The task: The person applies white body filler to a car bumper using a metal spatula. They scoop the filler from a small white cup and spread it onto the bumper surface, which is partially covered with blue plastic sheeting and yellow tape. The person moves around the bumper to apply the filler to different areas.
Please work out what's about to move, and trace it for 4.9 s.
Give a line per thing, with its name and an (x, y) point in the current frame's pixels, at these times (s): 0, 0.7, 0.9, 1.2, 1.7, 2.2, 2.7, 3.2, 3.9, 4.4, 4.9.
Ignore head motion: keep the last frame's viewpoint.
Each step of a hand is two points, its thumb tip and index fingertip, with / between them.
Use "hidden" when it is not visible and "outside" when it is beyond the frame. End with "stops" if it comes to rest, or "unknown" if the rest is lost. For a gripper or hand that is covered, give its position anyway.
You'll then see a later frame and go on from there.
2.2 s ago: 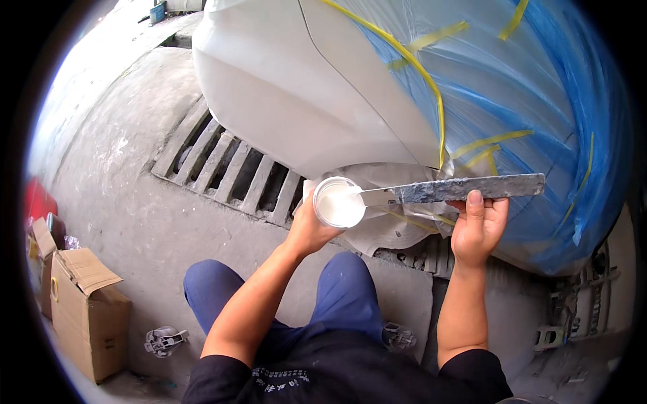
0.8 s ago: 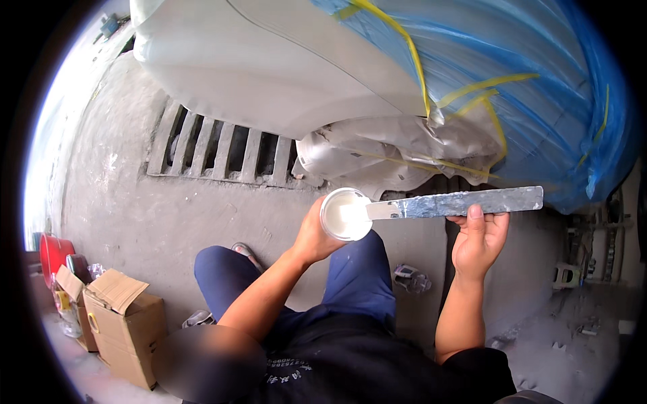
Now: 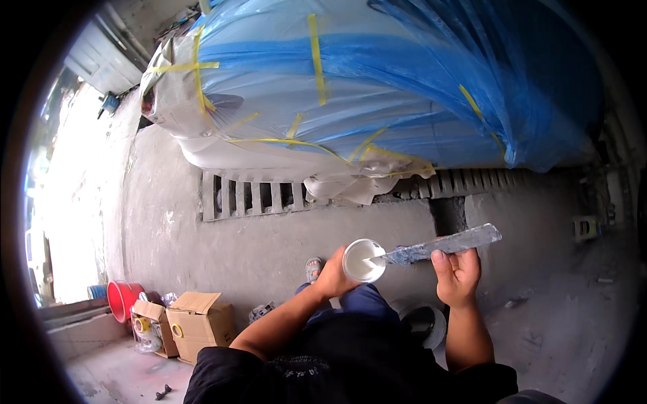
plastic cup of white paint: (364, 261) (458, 292) (493, 292) (520, 266) (564, 235) (583, 222) (602, 214) (609, 206) (611, 181) (610, 167) (608, 156)
long metal mixing spatula: (435, 247) (518, 307) (541, 304) (561, 279) (595, 242) (609, 229) (623, 211) (616, 195) (614, 167) (613, 153) (610, 143)
left hand: (368, 279)/(361, 248) (451, 305)/(467, 286) (488, 305)/(500, 288) (516, 275)/(526, 263) (562, 241)/(566, 233) (582, 228)/(585, 220) (600, 217)/(603, 211) (608, 209)/(610, 203) (611, 186)/(611, 180) (610, 172)/(610, 166) (608, 160)/(608, 155)
right hand: (437, 257)/(442, 244) (511, 311)/(518, 306) (537, 307)/(541, 304) (560, 281)/(561, 281) (595, 243)/(596, 245) (609, 228)/(609, 229) (622, 210)/(623, 212) (606, 230)/(605, 230) (593, 225)/(592, 224) (588, 221)/(586, 225) (600, 197)/(600, 195)

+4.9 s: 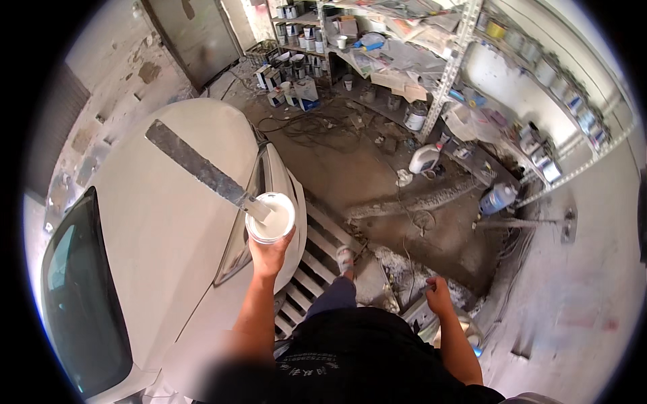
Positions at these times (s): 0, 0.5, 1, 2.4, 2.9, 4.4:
plastic cup of white paint: (270, 218) (266, 107) (257, 71) (225, 40) (239, 39) (259, 65)
long metal mixing spatula: (205, 172) (214, 89) (217, 62) (207, 32) (232, 28) (252, 52)
left hand: (292, 228)/(272, 207) (281, 110)/(265, 101) (269, 71)/(257, 69) (232, 42)/(226, 37) (243, 41)/(244, 39) (259, 70)/(261, 62)
right hand: (430, 290)/(430, 281) (432, 211)/(436, 220) (391, 118)/(396, 126) (280, 72)/(282, 74) (259, 88)/(264, 92) (273, 83)/(276, 82)

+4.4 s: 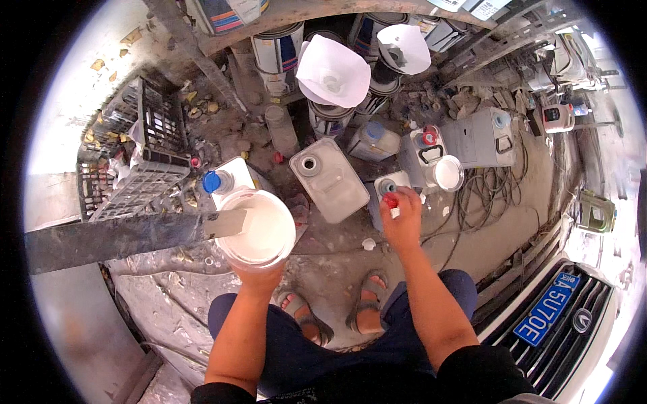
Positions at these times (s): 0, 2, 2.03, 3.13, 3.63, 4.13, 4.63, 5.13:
plastic cup of white paint: (255, 230) (376, 210) (377, 211) (388, 215) (388, 212) (385, 211) (369, 200) (334, 196)
long metal mixing spatula: (131, 236) (333, 101) (337, 99) (411, 101) (409, 91) (403, 89) (329, 82) (225, 107)
metal can with red handle: (392, 200) (468, 261) (469, 262) (467, 242) (463, 243) (462, 244) (447, 263) (401, 214)
left hand: (286, 239)/(242, 208) (385, 234)/(368, 191) (385, 234)/(369, 192) (394, 234)/(369, 188) (394, 236)/(365, 184) (394, 232)/(370, 182) (377, 223)/(348, 178) (353, 218)/(322, 178)
right hand: (382, 204)/(390, 192) (479, 289)/(466, 237) (478, 289)/(466, 238) (466, 284)/(475, 231) (466, 285)/(474, 233) (463, 282)/(471, 236) (457, 283)/(459, 232) (393, 223)/(417, 201)

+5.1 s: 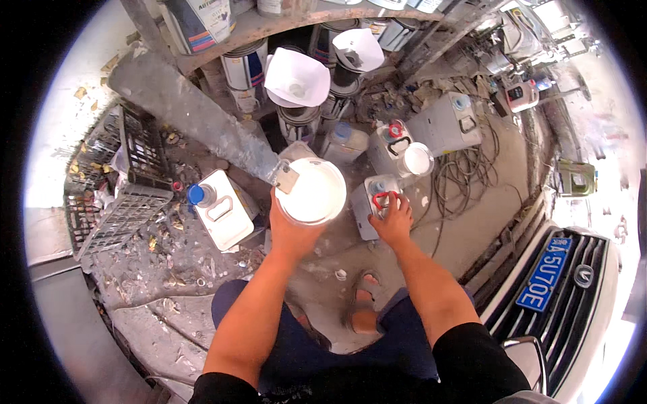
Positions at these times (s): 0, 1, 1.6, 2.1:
plastic cup of white paint: (310, 192) (328, 194) (317, 186) (313, 179)
long metal mixing spatula: (202, 121) (234, 121) (301, 71) (416, 147)
left hand: (331, 210)/(297, 177) (349, 207)/(330, 172) (337, 200)/(314, 166) (338, 193)/(306, 158)
right hand: (373, 219)/(392, 193) (274, 146)/(263, 100) (302, 113)/(332, 96) (398, 151)/(409, 140)

